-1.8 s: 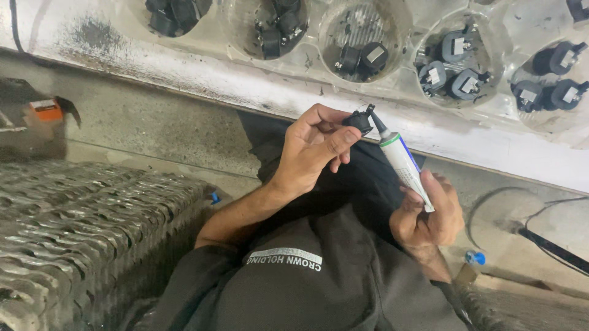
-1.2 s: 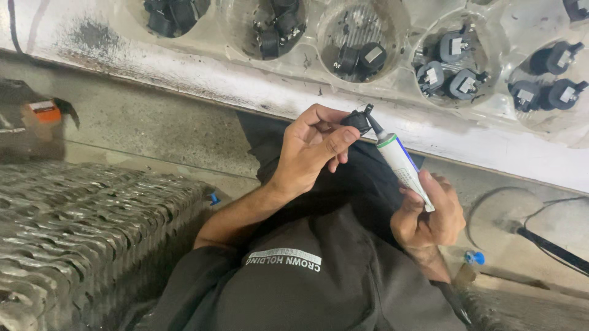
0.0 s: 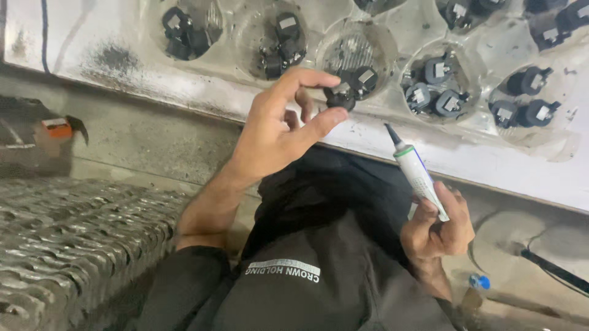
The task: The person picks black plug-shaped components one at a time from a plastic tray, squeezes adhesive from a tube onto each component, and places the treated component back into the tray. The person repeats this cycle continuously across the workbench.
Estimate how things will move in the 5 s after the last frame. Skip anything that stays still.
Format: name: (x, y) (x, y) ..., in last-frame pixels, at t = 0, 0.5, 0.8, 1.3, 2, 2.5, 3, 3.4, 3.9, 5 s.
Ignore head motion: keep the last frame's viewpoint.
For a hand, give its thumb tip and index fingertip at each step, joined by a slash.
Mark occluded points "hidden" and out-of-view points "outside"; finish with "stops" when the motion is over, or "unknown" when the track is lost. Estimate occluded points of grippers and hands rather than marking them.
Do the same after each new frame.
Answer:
white adhesive tube: (416, 173) (445, 172) (444, 173) (445, 172) (458, 172) (481, 174) (455, 201) (453, 196) (448, 195) (408, 189)
black plug-shaped component: (340, 96) (361, 36) (362, 39) (354, 39) hidden hidden (357, 44) stops
black plug-shaped component: (364, 80) (364, 80) (364, 80) (364, 80) (371, 83) (378, 78) (425, 225) (425, 220) (391, 147) (370, 128)
left hand: (340, 122)/(332, 90) (360, 53)/(352, 38) (361, 59)/(354, 37) (351, 55)/(345, 49) (359, 84)/(375, 69) (362, 86)/(372, 75) (413, 236)/(436, 214) (419, 235)/(432, 206) (379, 166)/(390, 130) (359, 150)/(365, 110)
right hand: (431, 198)/(440, 182) (459, 198)/(470, 182) (456, 201)/(469, 183) (457, 201)/(470, 181) (474, 206)/(481, 184) (496, 209)/(497, 184) (460, 229)/(489, 223) (456, 226)/(478, 219) (459, 224)/(477, 214) (416, 208)/(432, 211)

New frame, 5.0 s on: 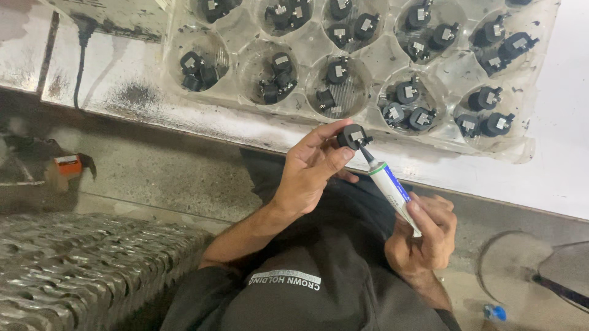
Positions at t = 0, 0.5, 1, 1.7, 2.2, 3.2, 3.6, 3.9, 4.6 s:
white adhesive tube: (391, 188) (389, 186) (388, 189) (393, 187) (393, 187) (389, 186) (393, 178) (405, 178) (459, 173)
black plug-shaped component: (353, 137) (351, 136) (348, 136) (355, 147) (355, 149) (352, 149) (331, 121) (350, 101) (350, 104)
left hand: (345, 156)/(348, 123) (345, 154)/(346, 123) (342, 153)/(344, 123) (345, 157)/(344, 144) (345, 158)/(344, 150) (342, 156)/(342, 150) (335, 145)/(321, 117) (359, 114)/(357, 96) (329, 98)/(325, 73)
right hand: (401, 206)/(413, 205) (401, 204)/(411, 203) (398, 207)/(409, 206) (401, 206)/(413, 206) (403, 206)/(413, 206) (405, 211)/(406, 207) (403, 199)/(411, 194) (413, 197)/(425, 195) (475, 196)/(479, 179)

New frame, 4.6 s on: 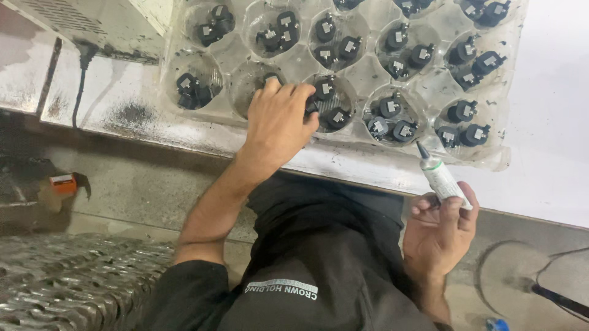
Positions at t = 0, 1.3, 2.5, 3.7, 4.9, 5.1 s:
white adhesive tube: (443, 181) (404, 194) (372, 216) (375, 214) (366, 210) (384, 204)
black plug-shaped component: (311, 112) (340, 174) (329, 170) (337, 184) (315, 170) (294, 122)
left hand: (317, 114)/(313, 91) (332, 189)/(338, 165) (323, 184)/(325, 161) (325, 191)/(325, 181) (298, 173)/(305, 165) (292, 142)/(282, 113)
right hand: (458, 203)/(461, 186) (407, 216)/(425, 203) (390, 242)/(387, 220) (392, 240)/(389, 225) (384, 226)/(386, 220) (397, 218)/(404, 213)

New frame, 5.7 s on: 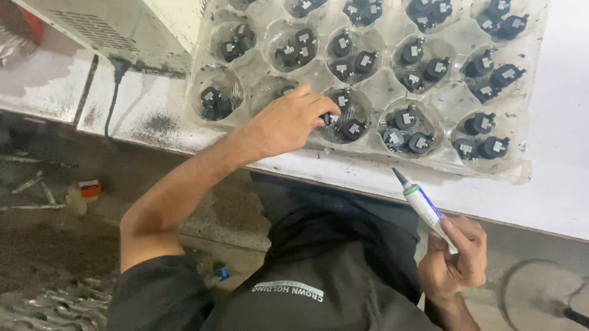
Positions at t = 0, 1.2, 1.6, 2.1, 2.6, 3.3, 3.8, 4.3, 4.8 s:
white adhesive tube: (426, 209) (470, 184) (469, 186) (464, 191) (467, 188) (425, 195) (433, 187) (409, 204) (394, 198)
black plug-shaped component: hidden outside outside outside outside (365, 178) (409, 216) (350, 147) (352, 150)
left hand: (321, 127)/(332, 114) outside outside outside (317, 2)/outside (365, 179)/(365, 163) (397, 222)/(406, 198) (339, 162)/(345, 132) (342, 166)/(346, 137)
right hand: (437, 228)/(447, 222) (491, 209)/(476, 192) (492, 209)/(474, 187) (483, 212)/(472, 188) (489, 210)/(477, 186) (437, 221)/(448, 200) (442, 213)/(455, 189) (425, 225)/(438, 207) (410, 216)/(418, 205)

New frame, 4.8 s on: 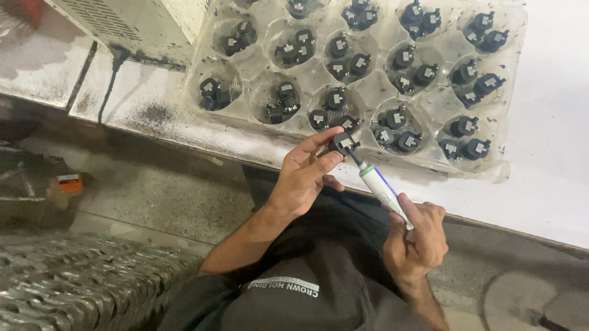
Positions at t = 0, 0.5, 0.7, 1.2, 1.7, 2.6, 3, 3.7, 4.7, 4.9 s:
white adhesive tube: (382, 189) (380, 191) (381, 193) (380, 196) (404, 193) (392, 198) (390, 196) (389, 196) (386, 202) (382, 201)
black plug-shaped component: (343, 143) (342, 146) (343, 147) (343, 147) (343, 156) (347, 162) (348, 163) (348, 163) (345, 165) (342, 162)
left hand: (334, 157)/(339, 131) (334, 160)/(339, 132) (335, 160)/(340, 134) (334, 160)/(339, 135) (331, 158)/(333, 156) (339, 170)/(339, 159) (340, 172)/(342, 160) (341, 172)/(343, 160) (334, 168)/(341, 160) (332, 165)/(339, 159)
right hand: (396, 207)/(404, 196) (394, 208)/(401, 198) (397, 212)/(402, 200) (397, 214)/(402, 203) (421, 213)/(428, 197) (408, 216)/(413, 211) (402, 214)/(407, 208) (401, 214)/(406, 209) (399, 220)/(405, 216) (394, 217)/(402, 214)

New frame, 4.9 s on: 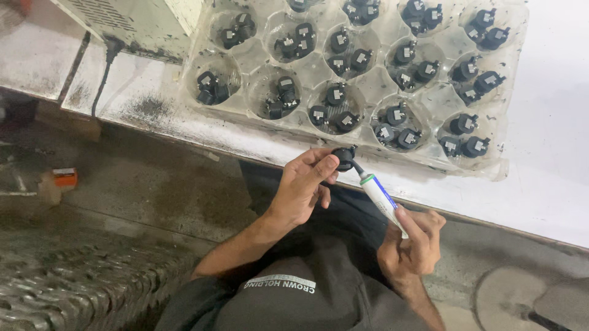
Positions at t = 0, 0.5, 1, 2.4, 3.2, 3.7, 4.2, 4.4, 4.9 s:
white adhesive tube: (381, 199) (400, 190) (407, 191) (435, 193) (424, 189) (413, 166) (398, 189) (385, 197) (373, 187)
black plug-shaped component: (342, 159) (311, 37) outside outside stops
black plug-shaped component: hidden outside hidden outside (296, 107) (391, 216) (340, 141) (339, 142) (335, 140)
left hand: (331, 162)/(338, 156) (312, 47)/(309, 29) outside outside (306, 107)/(296, 100) (377, 228)/(379, 209) (330, 157)/(335, 130) (330, 156)/(335, 128) (328, 155)/(331, 129)
right hand: (393, 215)/(401, 211) (414, 210)/(421, 203) (418, 209)/(428, 202) (450, 216)/(455, 201) (428, 210)/(442, 191) (413, 192)/(427, 180) (410, 210)/(423, 200) (395, 216)/(407, 214) (382, 206)/(392, 201)

